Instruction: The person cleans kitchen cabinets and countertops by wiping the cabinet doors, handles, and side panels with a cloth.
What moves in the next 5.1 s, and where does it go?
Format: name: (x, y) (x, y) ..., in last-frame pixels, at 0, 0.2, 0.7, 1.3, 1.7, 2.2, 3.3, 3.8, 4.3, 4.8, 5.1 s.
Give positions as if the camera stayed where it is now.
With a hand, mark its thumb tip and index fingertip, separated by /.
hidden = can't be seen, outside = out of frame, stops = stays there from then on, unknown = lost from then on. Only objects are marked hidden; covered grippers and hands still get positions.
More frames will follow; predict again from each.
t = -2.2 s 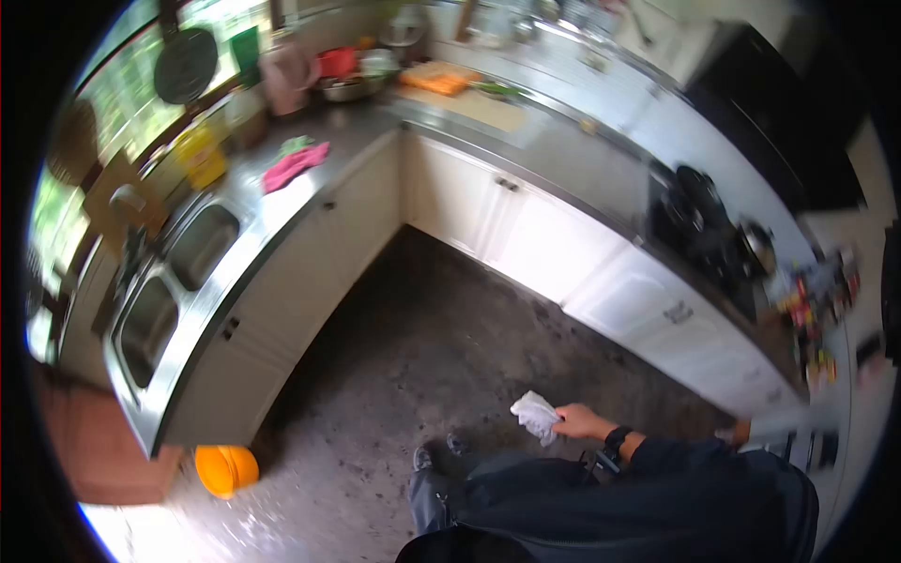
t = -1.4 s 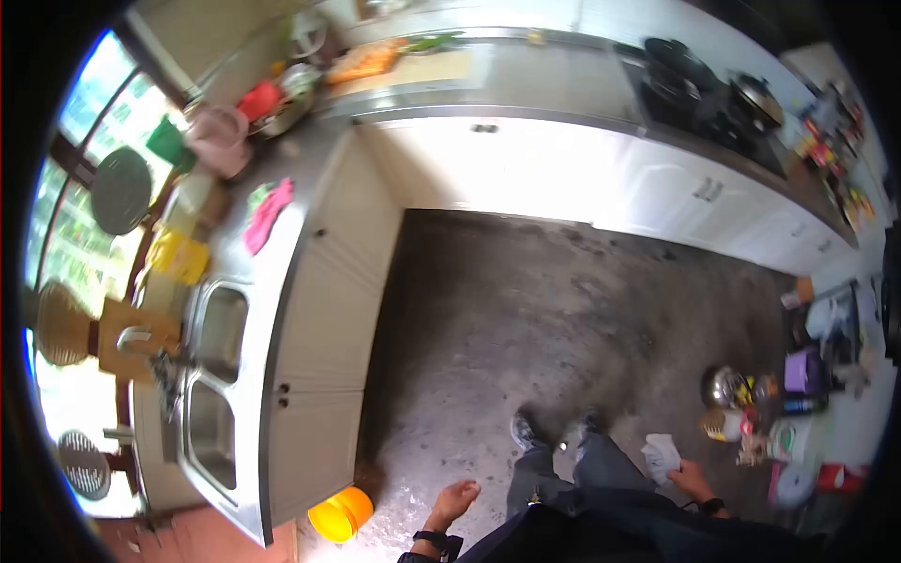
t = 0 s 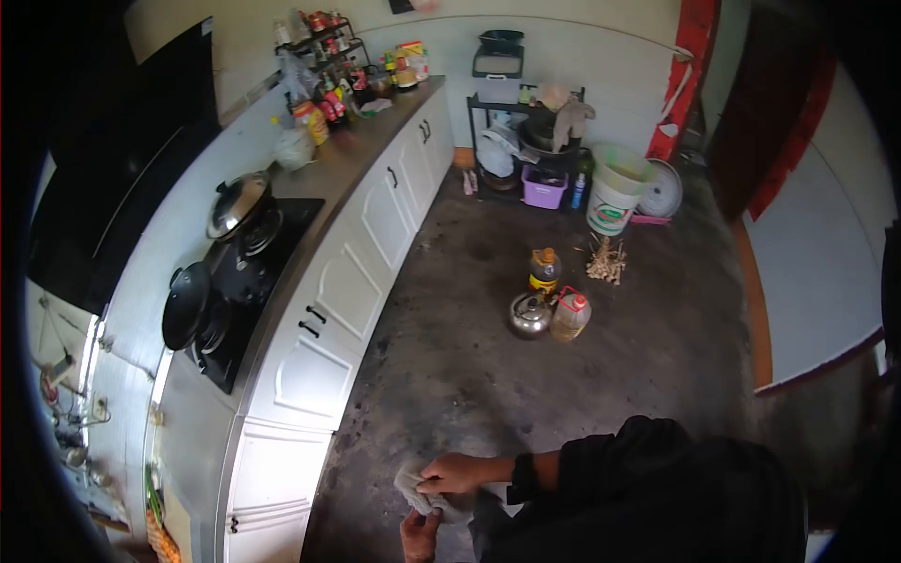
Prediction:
white cleaning cloth: (422, 493) (419, 493) (346, 472) (291, 451) (302, 456) (281, 514) outside outside outside outside outside
left hand: (434, 511)/(433, 502) (401, 495)/(412, 502) (335, 489)/(343, 488) (273, 492)/(279, 488) (296, 457)/(295, 447) (282, 541)/(277, 535) outside outside outside outside outside
right hand: (418, 491)/(430, 487) (404, 469)/(424, 471) (343, 460)/(359, 461) (304, 413)/(311, 417) (306, 436)/(309, 441) (275, 496)/(276, 499) outside outside unknown

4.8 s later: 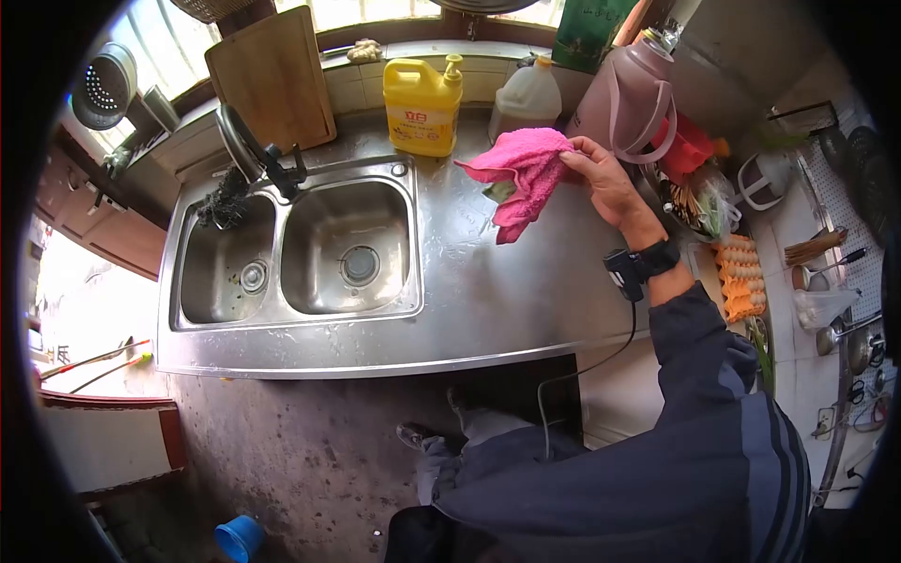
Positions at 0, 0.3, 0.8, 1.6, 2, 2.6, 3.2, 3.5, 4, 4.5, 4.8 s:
white cleaning cloth: (369, 522) (382, 515) (390, 525) (402, 540) (347, 523) (387, 544) outside outside outside outside outside
pink and green rags: (521, 176) (478, 162) (435, 213) (457, 203) (462, 198) (452, 211) stops
left hand: (434, 495)/(431, 487) (414, 494)/(412, 485) (395, 517)/(393, 511) (405, 557)/(400, 553) (355, 544)/(351, 538) (396, 557)/(391, 554) outside outside outside outside outside
right hand: (563, 152)/(556, 147) (501, 131)/(499, 127) (447, 221)/(453, 198) (459, 206)/(460, 179) (465, 205)/(466, 177) (363, 307)/(360, 289) (278, 528)/(274, 514) (250, 542)/(248, 529) (198, 557)/(198, 553) (185, 517)/(182, 508) outside

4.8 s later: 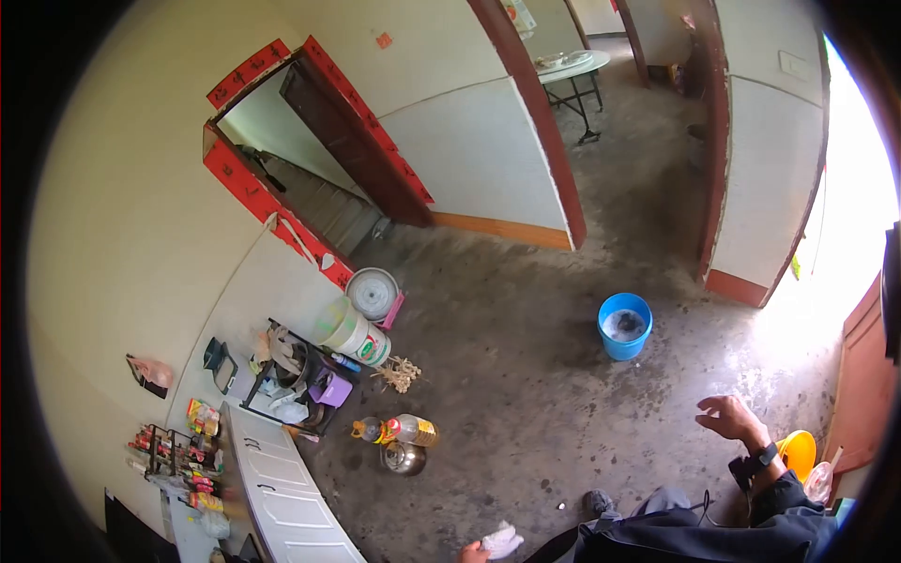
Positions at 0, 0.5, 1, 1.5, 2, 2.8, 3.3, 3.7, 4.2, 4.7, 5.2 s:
white cleaning cloth: (501, 540) outside outside outside outside hidden hidden outside outside outside outside
left hand: (490, 547)/(492, 544) outside outside outside unknown
right hand: (701, 421)/(704, 408) (604, 390)/(602, 381) (558, 426)/(550, 421) outside outside unknown

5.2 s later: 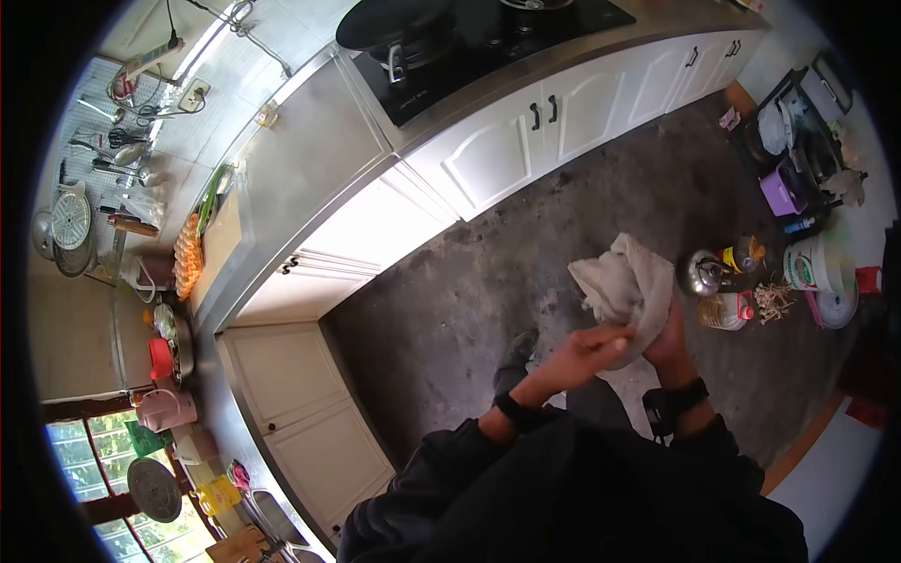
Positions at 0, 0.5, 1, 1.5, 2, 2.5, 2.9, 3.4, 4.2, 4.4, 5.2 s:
white cleaning cloth: (626, 293) (591, 261) (558, 177) (487, 153) (509, 111) (531, 99) (540, 130) (551, 133) (577, 78) (617, 70) (603, 102)
left hand: (621, 342)/(632, 331) (600, 275)/(612, 263) (561, 188)/(565, 180) (489, 149)/(481, 149) (508, 102)/(496, 110) (537, 97)/(525, 97) (546, 129)/(540, 125) (550, 127)/(539, 121) (580, 74)/(576, 72) (621, 74)/(620, 65) (603, 110)/(607, 101)
right hand: (671, 280)/(637, 266) (613, 282)/(614, 252) (627, 188)/(615, 191) (685, 182)/(681, 185) (653, 201)/(651, 206) (616, 204)/(613, 206) (601, 189)/(597, 188) (607, 201)/(603, 200) (623, 191)/(619, 188) (627, 189)/(623, 187) (633, 182)/(630, 180)

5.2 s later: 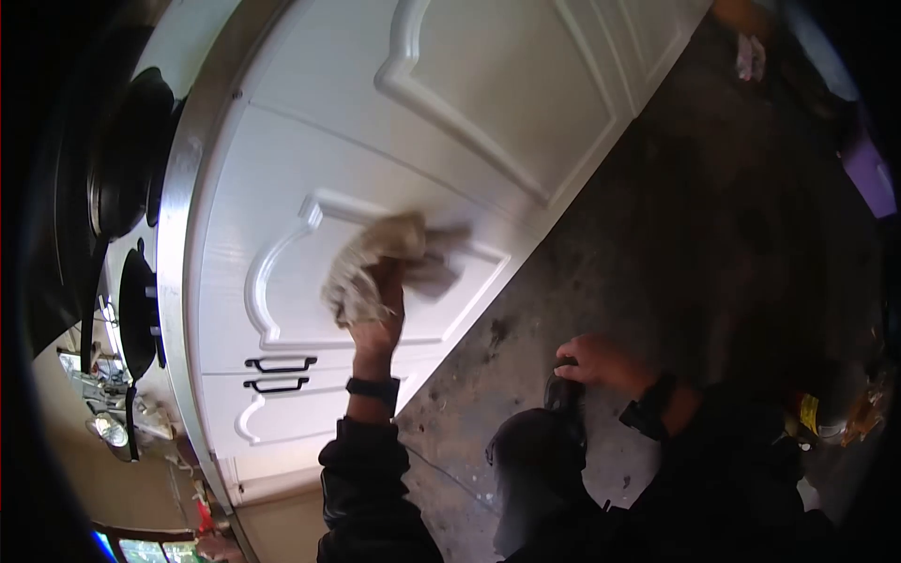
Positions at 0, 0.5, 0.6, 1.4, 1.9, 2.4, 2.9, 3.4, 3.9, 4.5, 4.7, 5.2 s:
white cleaning cloth: (380, 263) (420, 243) (436, 242) (452, 290) (481, 283) (343, 336) (476, 327) (513, 226) (353, 90) (386, 58) (462, 152) (519, 36)
left hand: (391, 279)/(388, 251) (411, 253)/(415, 230) (430, 260)/(433, 238) (432, 310)/(438, 292) (442, 286)/(441, 275) (328, 330)/(318, 336) (453, 325)/(443, 326) (473, 237)/(476, 222) (342, 122)/(320, 90) (377, 78)/(363, 35) (437, 158)/(446, 133) (495, 59)/(512, 29)
right hand: (556, 375)/(558, 360) (578, 368)/(583, 353) (580, 361)/(584, 346) (583, 350)/(589, 330) (580, 354)/(586, 336) (595, 352)/(600, 335) (607, 337)/(612, 322) (609, 341)/(614, 321) (598, 298)/(600, 284) (615, 297)/(619, 285) (621, 295)/(624, 284) (636, 275)/(639, 265)

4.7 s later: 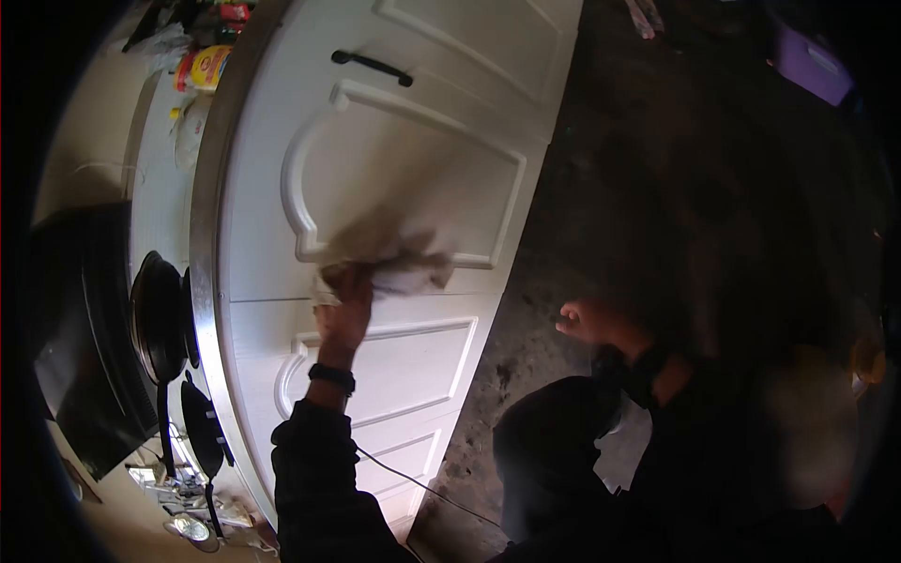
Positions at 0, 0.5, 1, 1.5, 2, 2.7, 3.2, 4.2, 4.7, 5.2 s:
white cleaning cloth: (383, 270) (378, 167) (386, 140) (517, 230) (463, 261) (519, 234) (477, 329) (315, 299) (278, 268) (297, 128)
left hand: (367, 282)/(366, 261) (369, 197)/(370, 165) (383, 165)/(385, 141) (512, 234)/(519, 224) (453, 287)/(461, 271) (507, 251)/(513, 236) (470, 339)/(471, 336) (307, 320)/(298, 299) (265, 292)/(255, 275) (291, 147)/(277, 128)
right hand: (556, 331)/(563, 317) (568, 308)/(575, 295) (598, 279)/(606, 268) (618, 270)/(625, 259) (613, 275)/(619, 266) (598, 282)/(605, 273) (608, 281)/(616, 271) (592, 292)/(598, 283) (601, 287)/(609, 279) (595, 292)/(604, 282)

